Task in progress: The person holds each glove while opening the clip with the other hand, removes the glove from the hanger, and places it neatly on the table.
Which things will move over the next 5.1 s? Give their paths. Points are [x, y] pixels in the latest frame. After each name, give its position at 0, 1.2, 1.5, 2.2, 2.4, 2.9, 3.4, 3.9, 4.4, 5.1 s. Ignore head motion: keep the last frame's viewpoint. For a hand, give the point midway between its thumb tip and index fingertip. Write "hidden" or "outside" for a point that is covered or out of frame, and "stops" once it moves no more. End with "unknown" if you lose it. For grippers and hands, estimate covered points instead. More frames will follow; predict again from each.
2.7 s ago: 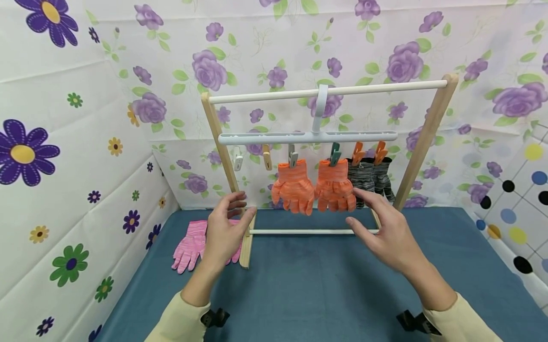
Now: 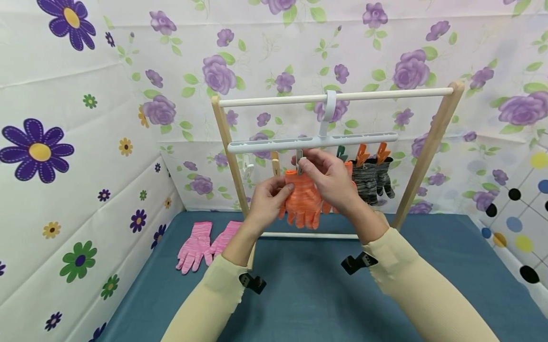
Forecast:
orange knit glove: [302, 199] [301, 202] [300, 204] [298, 207] [298, 207] [295, 209] [289, 212] [281, 216] [272, 220] [259, 225]
left hand: [291, 182] [290, 186] [289, 188] [288, 191] [287, 192] [285, 193] [280, 195] [272, 200] [263, 204] [250, 207]

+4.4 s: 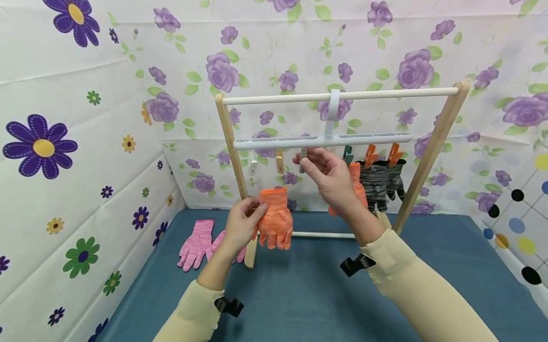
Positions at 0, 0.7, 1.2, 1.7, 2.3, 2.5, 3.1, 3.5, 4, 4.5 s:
orange knit glove: [275, 219] [263, 223] [255, 225] [242, 231] [217, 246] [210, 251] [189, 274] [189, 287] stops
left hand: [265, 202] [252, 206] [241, 210] [226, 217] [200, 232] [194, 235] [180, 251] [187, 264] [186, 266] [186, 271]
right hand: [297, 157] [298, 157] [306, 164] [315, 178] [329, 201] [332, 207] [344, 223] [354, 229] [363, 233] [371, 236]

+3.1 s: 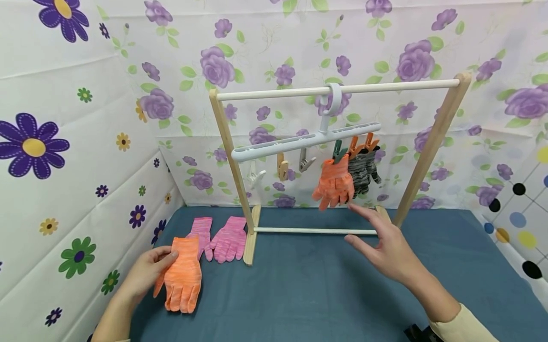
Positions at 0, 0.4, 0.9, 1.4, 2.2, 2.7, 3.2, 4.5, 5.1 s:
orange knit glove: [183, 275] [184, 288] [184, 289] [185, 291] [193, 295] [187, 296] stops
left hand: [178, 249] [185, 263] [184, 264] [185, 269] [189, 272] [186, 258] [196, 239] [254, 214] [281, 206]
right hand: [343, 220] [353, 226] [362, 230] [370, 232] [374, 232] [378, 229] [383, 226] [387, 216] [380, 207]

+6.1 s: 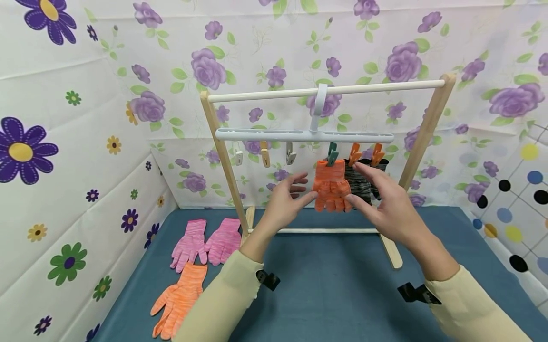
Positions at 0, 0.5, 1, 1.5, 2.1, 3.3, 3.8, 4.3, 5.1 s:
orange knit glove: [331, 185] [330, 186] [328, 191] [328, 200] [329, 203] [324, 201] [317, 204] [311, 208] [301, 213]
pale blue hanger with clips: [309, 136] [309, 136] [309, 136] [307, 136] [306, 139] [318, 138] stops
left hand: [308, 182] [318, 177] [317, 179] [317, 183] [317, 187] [314, 189] [307, 193] [302, 197] [292, 204]
right hand: [347, 182] [336, 170] [330, 161] [327, 155] [325, 151] [332, 150] stops

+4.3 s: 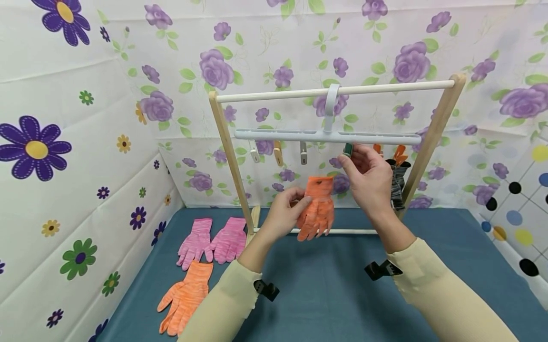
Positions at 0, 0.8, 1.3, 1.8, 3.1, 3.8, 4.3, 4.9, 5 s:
orange knit glove: [317, 208] [307, 213] [301, 216] [293, 218] [257, 238] [238, 260] [228, 277] [229, 292] [229, 293]
left hand: [307, 197] [298, 203] [291, 205] [282, 208] [245, 224] [229, 243] [221, 258] [222, 269] [222, 271]
right hand: [338, 152] [337, 154] [340, 157] [342, 161] [359, 193] [372, 210] [376, 225] [380, 232] [380, 232]

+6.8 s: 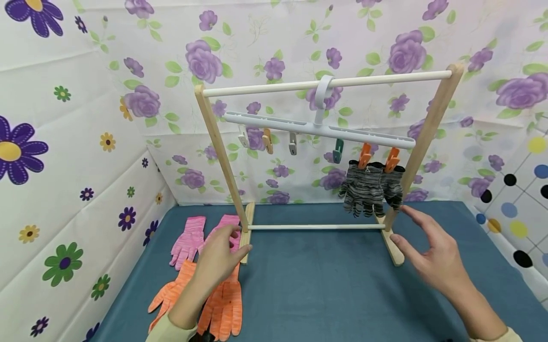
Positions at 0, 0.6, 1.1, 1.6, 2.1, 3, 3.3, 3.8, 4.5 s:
black and gray striped glove: [363, 189] [363, 189] [363, 189] [363, 189] [363, 189] [359, 190] [360, 196] stops
left hand: [245, 236] [269, 222] [292, 210] [316, 197] [336, 182] [349, 177] [345, 183] [344, 187] [344, 189]
right hand: [392, 220] [394, 209] [389, 198] [379, 187] [373, 178] [364, 160] [362, 157] [358, 152] [356, 151]

